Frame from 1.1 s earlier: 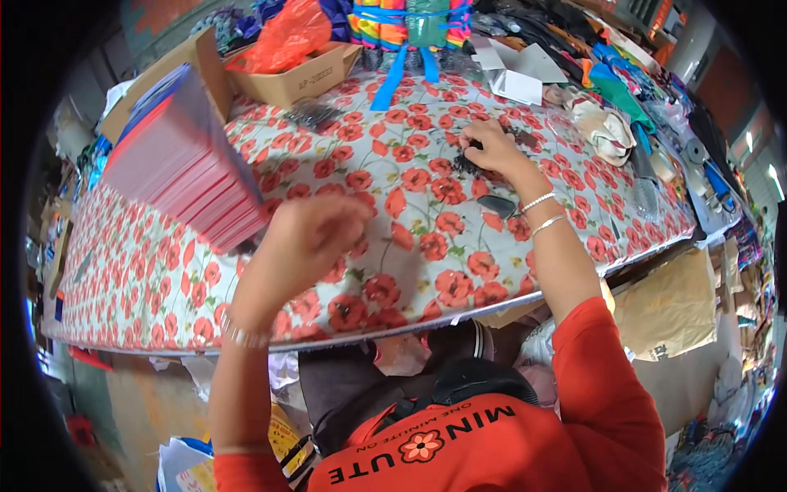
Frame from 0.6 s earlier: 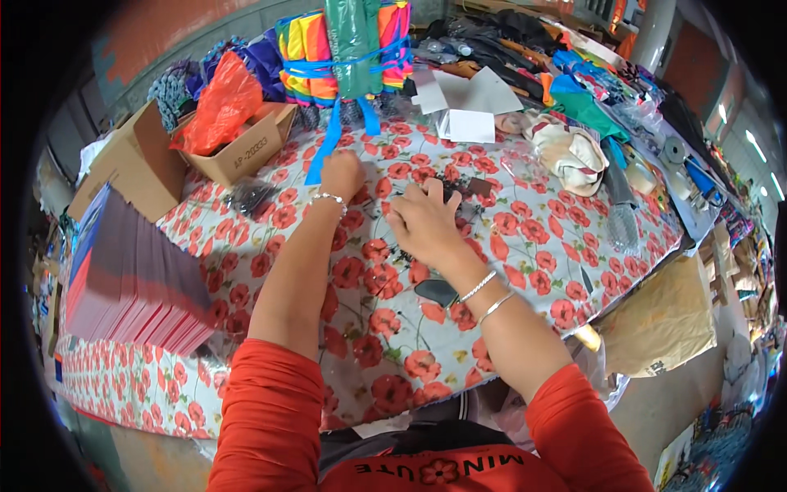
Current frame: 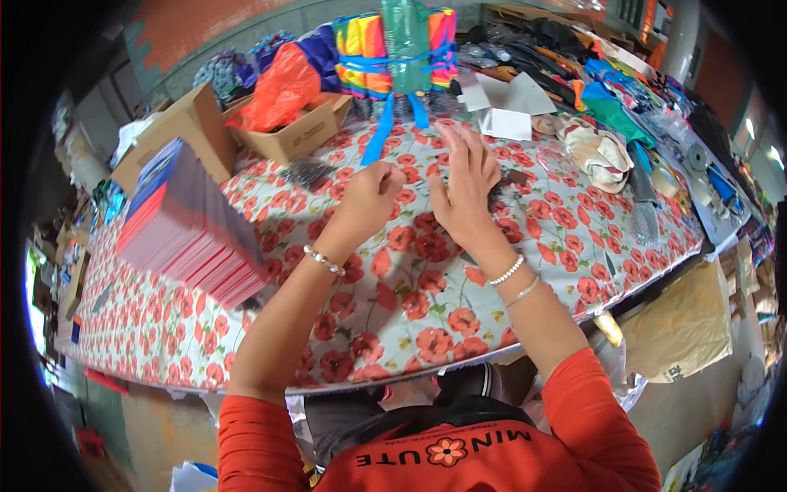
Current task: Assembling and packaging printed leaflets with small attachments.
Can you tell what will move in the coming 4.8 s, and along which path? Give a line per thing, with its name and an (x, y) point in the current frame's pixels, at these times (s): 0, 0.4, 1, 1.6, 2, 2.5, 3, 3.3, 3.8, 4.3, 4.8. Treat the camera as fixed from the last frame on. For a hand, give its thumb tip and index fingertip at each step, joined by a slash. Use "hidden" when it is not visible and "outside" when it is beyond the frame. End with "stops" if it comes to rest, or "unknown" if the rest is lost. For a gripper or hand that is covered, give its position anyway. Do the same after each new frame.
purple and red printed leaflet: (150, 184) (150, 184) (182, 144) (241, 315) (320, 358) (335, 351) (350, 353) (339, 301) (321, 394) (334, 396) (319, 342)
small black string fastener: hidden hidden hidden hidden hidden hidden (287, 300) (286, 293) (288, 303) (291, 315) (295, 338)
left hand: (393, 182)/(392, 186) (271, 213)/(277, 208) (139, 132)/(142, 136) (166, 320)/(145, 265) (265, 362)/(246, 294) (288, 357)/(277, 303) (267, 311)/(269, 288) (265, 305)/(275, 290) (301, 336)/(301, 327) (298, 347)/(298, 337) (273, 351)/(264, 338)
right hand: (430, 182)/(424, 147) (384, 239)/(370, 218) (369, 270)/(369, 269) (307, 292)/(296, 279) (295, 293)/(294, 281) (290, 314)/(289, 302) (312, 303)/(316, 297) (312, 300)/(311, 293) (295, 317)/(295, 289) (288, 318)/(283, 300) (300, 338)/(300, 320)

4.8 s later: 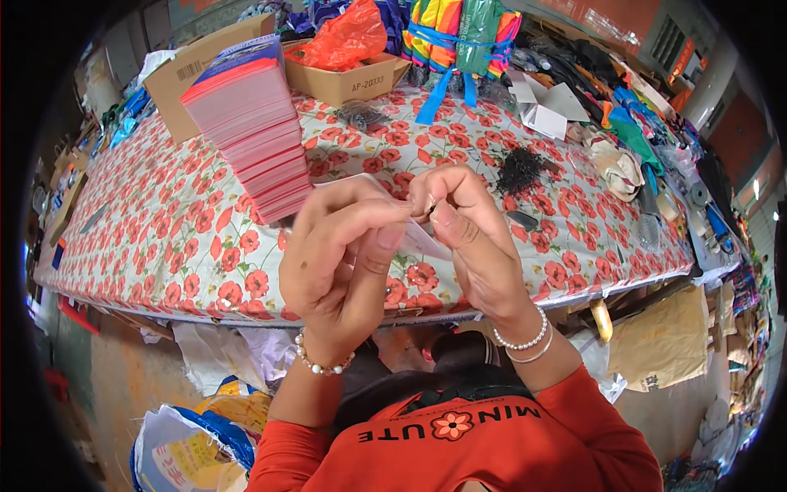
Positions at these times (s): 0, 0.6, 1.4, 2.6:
purple and red printed leaflet: (418, 239) (404, 260) (400, 282) hidden
small black string fastener: (428, 212) (417, 239) (404, 225) hidden
left hand: (396, 224)/(404, 201) (399, 252)/(381, 168) (395, 235)/(364, 200) (175, 454)/(170, 447)
right hand: (433, 213)/(422, 203) (425, 240)/(421, 232) (440, 224)/(427, 217) (413, 169)/(398, 143)

